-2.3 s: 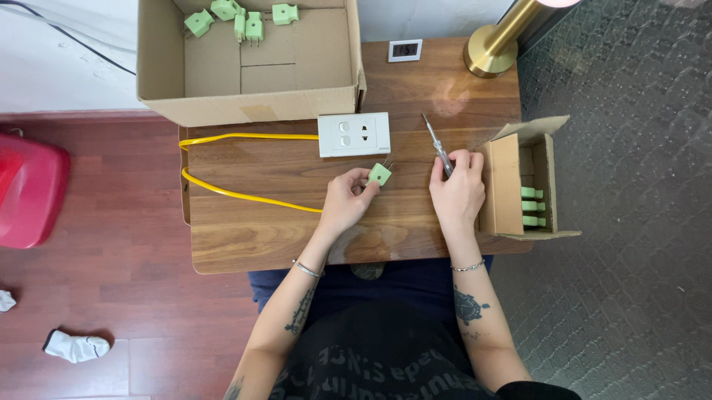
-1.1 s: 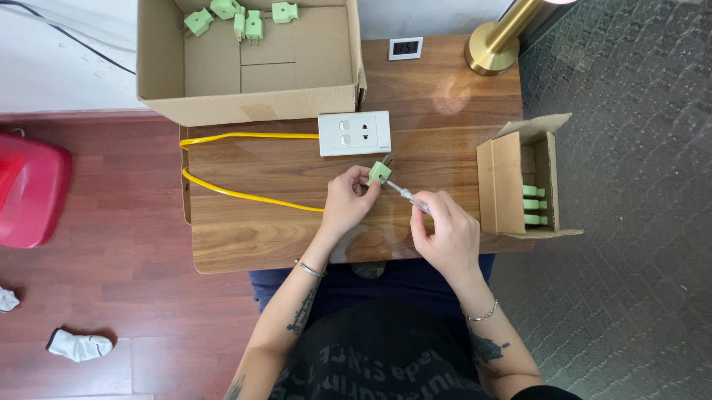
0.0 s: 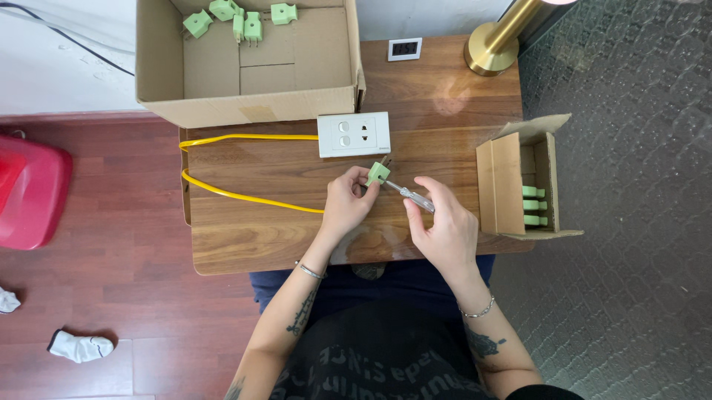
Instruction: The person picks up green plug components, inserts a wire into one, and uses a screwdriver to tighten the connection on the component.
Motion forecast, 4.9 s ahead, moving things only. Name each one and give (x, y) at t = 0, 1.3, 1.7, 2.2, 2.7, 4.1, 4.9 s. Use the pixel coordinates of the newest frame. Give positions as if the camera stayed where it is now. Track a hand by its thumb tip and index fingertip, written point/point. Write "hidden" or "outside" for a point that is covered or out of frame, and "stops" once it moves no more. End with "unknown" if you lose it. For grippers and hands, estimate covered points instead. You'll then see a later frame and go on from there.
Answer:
right hand: (408, 200)/(414, 181) (415, 200)/(417, 184) (414, 198)/(415, 183) (411, 202)/(413, 195) (416, 195)/(422, 199) (411, 198)/(417, 203) (410, 209)/(413, 203)

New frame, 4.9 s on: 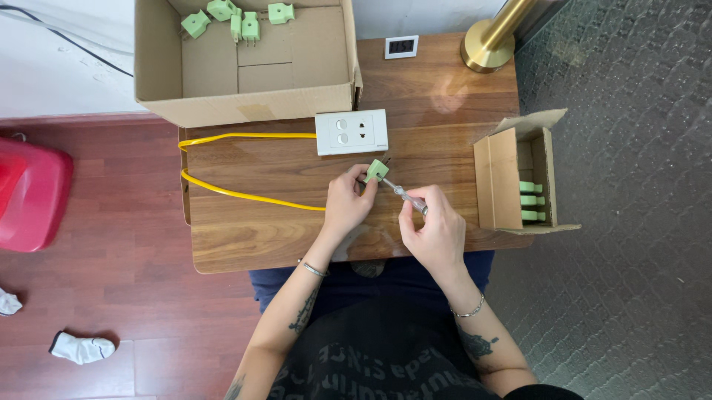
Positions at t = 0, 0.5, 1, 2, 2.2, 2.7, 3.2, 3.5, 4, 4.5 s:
green plug: (377, 170) (376, 170) (376, 170) (377, 170) (377, 170) (380, 172) (375, 168) (381, 132) (368, 118) (366, 121)
clear-handled screwdriver: (403, 193) (403, 188) (408, 186) (430, 148) stops
yellow cable: (186, 176) (186, 176) (185, 176) (185, 174) (185, 175) (185, 174) (185, 175) (185, 172) (184, 166) (187, 160)
left hand: (373, 183)/(375, 173) (373, 182)/(374, 173) (373, 182)/(374, 174) (374, 182)/(374, 172) (374, 182)/(375, 172) (374, 186)/(374, 175) (376, 179)/(369, 173) (363, 180)/(373, 172) (341, 149)/(340, 134) (348, 137)/(334, 116)
right hand: (408, 204)/(410, 198) (407, 195)/(413, 194) (412, 188)/(418, 192) (429, 161)/(439, 164) (429, 161)/(440, 159) (416, 172)/(414, 165) (378, 170)/(368, 160) (375, 138)/(375, 128) (357, 121)/(363, 113) (353, 128)/(365, 116)

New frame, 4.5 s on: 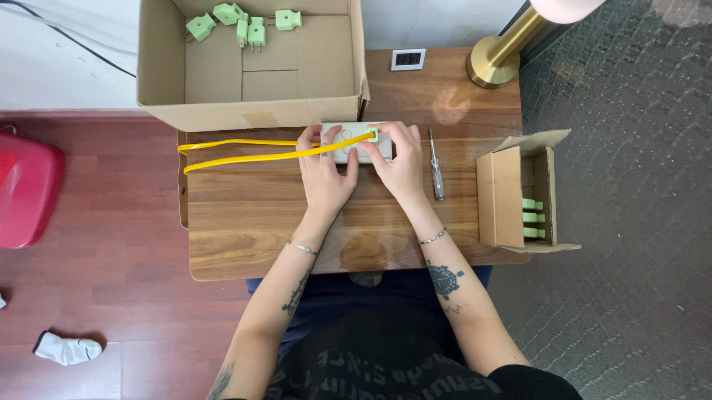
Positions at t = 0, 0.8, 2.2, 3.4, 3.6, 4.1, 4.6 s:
left hand: (353, 150)/(340, 129) (356, 150)/(346, 134) (341, 142)/(342, 133) (339, 147)/(340, 132) (338, 147)/(340, 131) (345, 148)/(341, 132) (355, 153)/(345, 131)

